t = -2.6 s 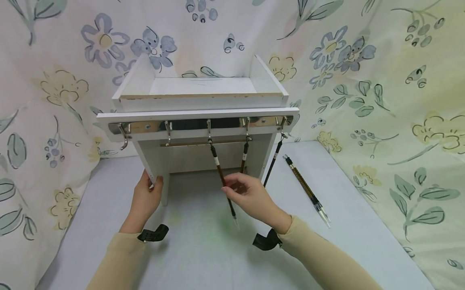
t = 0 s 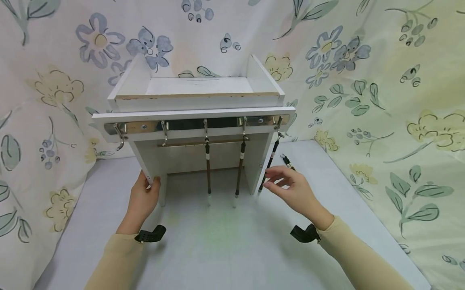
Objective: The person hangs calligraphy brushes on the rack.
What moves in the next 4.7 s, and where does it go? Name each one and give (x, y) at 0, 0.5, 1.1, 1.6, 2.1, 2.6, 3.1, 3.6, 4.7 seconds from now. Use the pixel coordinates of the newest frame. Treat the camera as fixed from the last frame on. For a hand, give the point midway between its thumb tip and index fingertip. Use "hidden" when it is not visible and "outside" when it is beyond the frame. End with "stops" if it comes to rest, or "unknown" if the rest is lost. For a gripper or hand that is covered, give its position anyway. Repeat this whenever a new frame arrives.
dark patterned calligraphy brush: (291, 165) (291, 165) (291, 165) (291, 165) (305, 181) (307, 182) (308, 181) (310, 175) (309, 163)
right hand: (265, 180) (279, 178) (296, 177) (302, 179) (303, 180) (302, 182) (301, 182) (306, 178) (303, 169)

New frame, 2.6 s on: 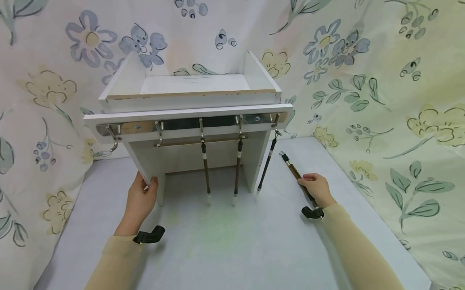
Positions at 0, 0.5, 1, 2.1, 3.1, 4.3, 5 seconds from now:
dark patterned calligraphy brush: (303, 183) (304, 183) (305, 177) (293, 175) (301, 158) (258, 170) (226, 179)
right hand: (301, 179) (300, 179) (305, 176) (301, 167) (301, 162) (261, 177) (233, 186)

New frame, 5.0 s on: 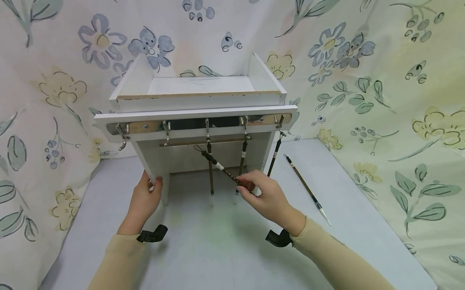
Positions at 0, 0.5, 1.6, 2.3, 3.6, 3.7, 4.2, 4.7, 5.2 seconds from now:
dark patterned calligraphy brush: (232, 177) (214, 176) (211, 174) (207, 172) (211, 173) (210, 174) (195, 177) (183, 178) (182, 178)
right hand: (237, 186) (221, 186) (217, 184) (214, 182) (217, 182) (216, 184) (200, 193) (184, 192) (183, 192)

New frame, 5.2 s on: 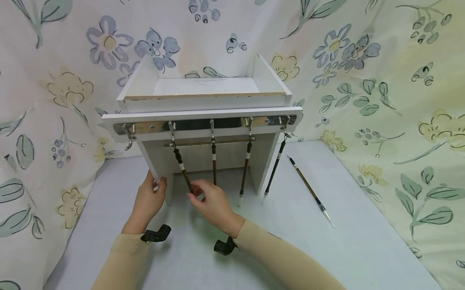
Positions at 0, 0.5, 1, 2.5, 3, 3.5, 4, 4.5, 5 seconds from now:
right hand: (187, 192) (188, 193) (192, 196) (282, 183) (298, 180) (309, 180) (309, 183) stops

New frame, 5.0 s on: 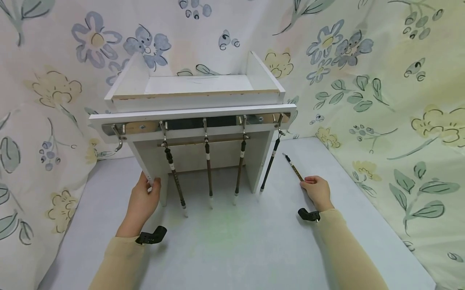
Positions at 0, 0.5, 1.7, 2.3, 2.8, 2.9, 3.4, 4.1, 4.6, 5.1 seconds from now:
golden-brown calligraphy brush: (306, 186) (307, 187) (309, 161) (309, 154) (310, 148) (311, 147) (292, 153) (225, 175) (195, 181) (170, 182)
right hand: (303, 182) (303, 183) (305, 161) (307, 157) (308, 153) (309, 153) (288, 162) (229, 182) (203, 189) (181, 191)

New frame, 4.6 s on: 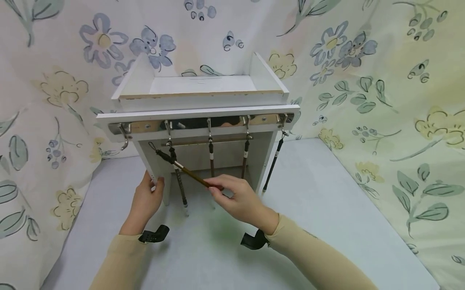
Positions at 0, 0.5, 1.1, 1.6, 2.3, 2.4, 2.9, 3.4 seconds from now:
golden-brown calligraphy brush: (200, 180) (175, 181) (175, 179) (181, 176) (180, 181) (178, 183) (166, 186) (151, 186)
right hand: (206, 188) (185, 190) (183, 187) (188, 185) (200, 199) (200, 202) (184, 209) (194, 212)

